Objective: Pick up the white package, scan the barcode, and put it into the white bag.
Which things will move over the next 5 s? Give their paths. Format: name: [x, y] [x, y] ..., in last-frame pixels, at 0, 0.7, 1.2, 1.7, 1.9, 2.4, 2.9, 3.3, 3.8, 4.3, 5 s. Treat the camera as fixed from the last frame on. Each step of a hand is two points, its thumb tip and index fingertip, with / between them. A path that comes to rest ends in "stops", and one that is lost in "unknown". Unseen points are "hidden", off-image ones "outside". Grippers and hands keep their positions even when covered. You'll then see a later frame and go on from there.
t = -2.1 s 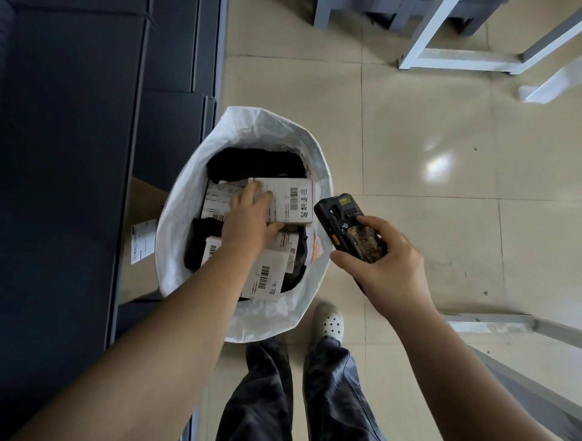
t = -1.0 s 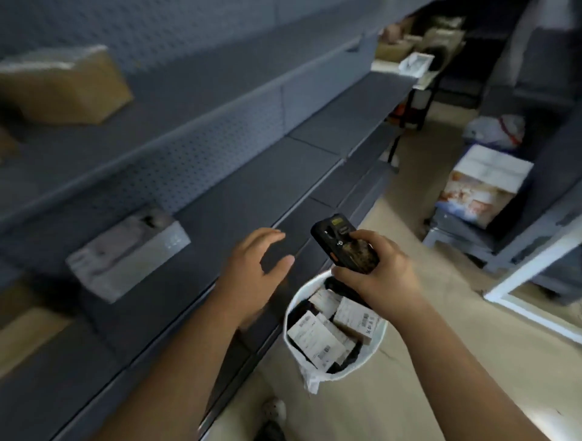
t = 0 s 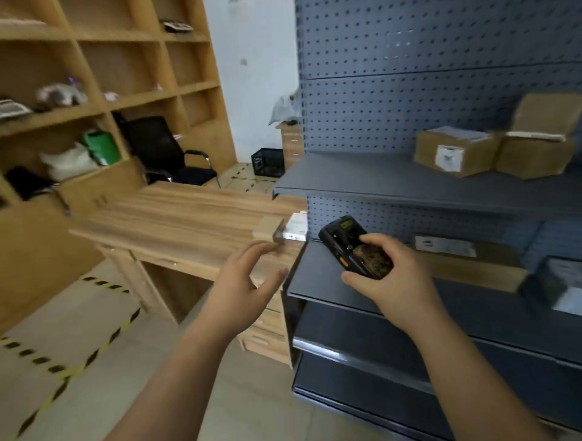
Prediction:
black handheld barcode scanner: [356, 248] [126, 207] [179, 187] [234, 200] [254, 215] [274, 220] [273, 218] [263, 210] [257, 205] [252, 192] [218, 160]
small brown box with white label: [268, 228] [268, 228] [268, 228] [268, 228] [268, 228] [271, 226] [268, 214] [254, 210] [249, 203] [250, 194] [218, 158]
left hand: [284, 269]/[279, 247] [76, 230]/[68, 220] [142, 192]/[142, 186] [207, 190]/[213, 186] [231, 203]/[238, 197] [261, 232]/[271, 222] [259, 220]/[264, 214] [245, 216]/[250, 207] [244, 202]/[245, 198] [240, 197]/[244, 184] [213, 162]/[208, 151]
right hand: [343, 277]/[356, 238] [123, 227]/[126, 203] [173, 198]/[182, 182] [222, 207]/[240, 197] [243, 220]/[261, 213] [263, 223]/[280, 219] [263, 221]/[279, 216] [253, 213]/[269, 210] [247, 208]/[263, 205] [242, 197]/[257, 191] [210, 166]/[222, 156]

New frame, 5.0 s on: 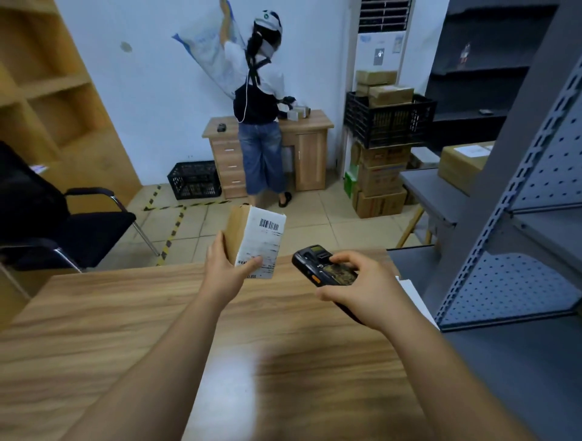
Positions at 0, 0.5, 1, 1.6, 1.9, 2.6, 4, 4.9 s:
black handheld barcode scanner: [326, 271] [282, 300] [218, 275] [393, 371] outside hidden hidden outside
small brown box with white label: [256, 241] [221, 257] [193, 235] [335, 281] outside hidden outside outside
left hand: [263, 258]/[226, 231] [229, 275]/[192, 244] [193, 253]/[164, 217] [319, 302]/[323, 269] outside unknown
right hand: [316, 294]/[325, 257] [273, 323]/[285, 289] [203, 296]/[226, 264] [358, 379]/[408, 357] outside unknown

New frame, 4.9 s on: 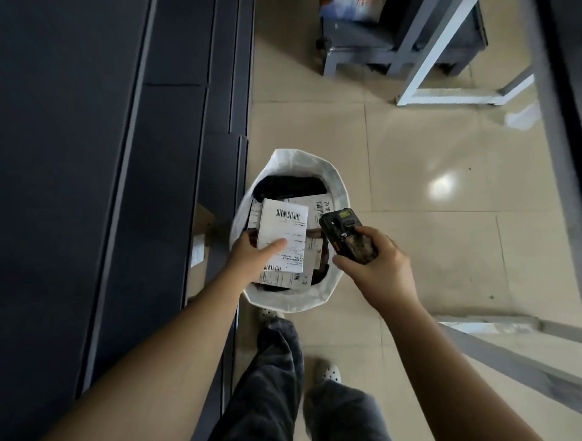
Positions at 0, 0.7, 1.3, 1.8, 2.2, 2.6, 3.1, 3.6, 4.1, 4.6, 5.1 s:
black handheld barcode scanner: [348, 236] [336, 223] [333, 225] [332, 212] [338, 202] hidden hidden hidden hidden hidden hidden
small brown box with white label: [283, 235] [267, 213] [267, 207] [270, 207] [267, 212] [267, 212] hidden hidden hidden hidden hidden
left hand: [286, 241]/[269, 234] [271, 210]/[261, 222] [270, 208]/[262, 206] [269, 222]/[261, 217] [274, 248]/[259, 223] unknown
right hand: [336, 258]/[353, 227] [328, 241]/[340, 214] [323, 242]/[336, 217] [323, 231]/[335, 204] [332, 237]/[336, 188] unknown

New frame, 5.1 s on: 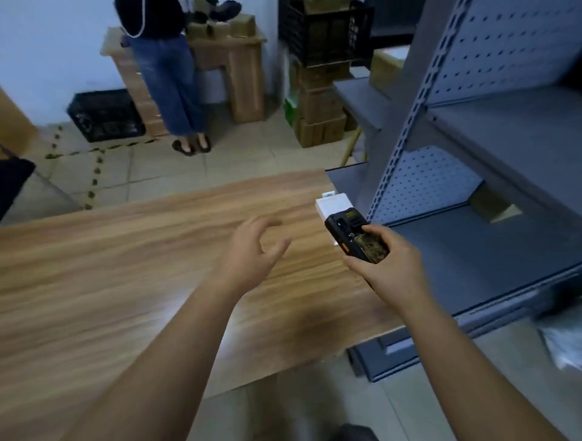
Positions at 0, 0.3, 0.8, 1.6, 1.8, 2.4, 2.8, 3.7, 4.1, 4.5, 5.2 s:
black handheld barcode scanner: [356, 236] [372, 243] [379, 234] [309, 226] [308, 223] [298, 191] [239, 162] [122, 170] [145, 185] [314, 265] hidden
flat white package with hang tab: [334, 206] [334, 206] [339, 215] [261, 215] [248, 212] [241, 181] [170, 142] [66, 142] [132, 160] [265, 192] outside
left hand: [288, 238]/[282, 224] [312, 240]/[309, 229] [346, 239]/[344, 220] [261, 229]/[246, 220] [231, 212]/[227, 199] [234, 189]/[225, 187] [160, 158]/[149, 154] [41, 162]/[27, 154] [108, 169]/[92, 159] [242, 210]/[248, 193] outside
right hand: [344, 259]/[359, 227] [358, 257]/[376, 235] [366, 245]/[382, 229] [299, 238]/[312, 220] [298, 235]/[312, 217] [289, 207]/[301, 183] [232, 178]/[240, 151] [107, 192]/[125, 158] [128, 210]/[152, 173] [284, 282]/[326, 253] unknown

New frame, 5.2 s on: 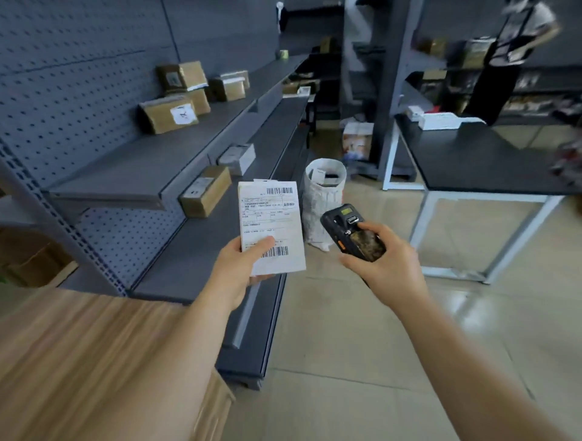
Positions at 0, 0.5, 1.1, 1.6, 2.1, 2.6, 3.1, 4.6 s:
black handheld barcode scanner: [353, 235] [377, 186] [358, 134] [358, 121] [349, 131] [343, 151] [344, 162] [319, 102]
flat white package with hang tab: [271, 227] [319, 179] [317, 132] [324, 118] [322, 137] [321, 168] [330, 184] [342, 120]
left hand: [272, 240]/[270, 232] [319, 187]/[318, 183] [317, 137]/[316, 135] [324, 124]/[322, 122] [323, 139]/[321, 138] [321, 162]/[318, 164] [328, 178]/[324, 178] [304, 109]/[298, 107]
right hand: [340, 257]/[355, 226] [368, 200]/[379, 181] [351, 143]/[360, 131] [354, 128]/[360, 119] [346, 135]/[351, 130] [339, 154]/[345, 150] [341, 165]/[346, 162] [320, 108]/[318, 101]

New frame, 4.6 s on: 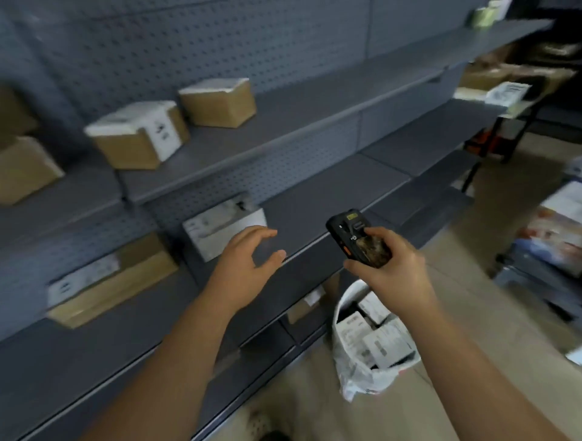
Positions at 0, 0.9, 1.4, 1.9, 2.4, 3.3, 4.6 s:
black handheld barcode scanner: [359, 239] hidden hidden hidden hidden outside outside

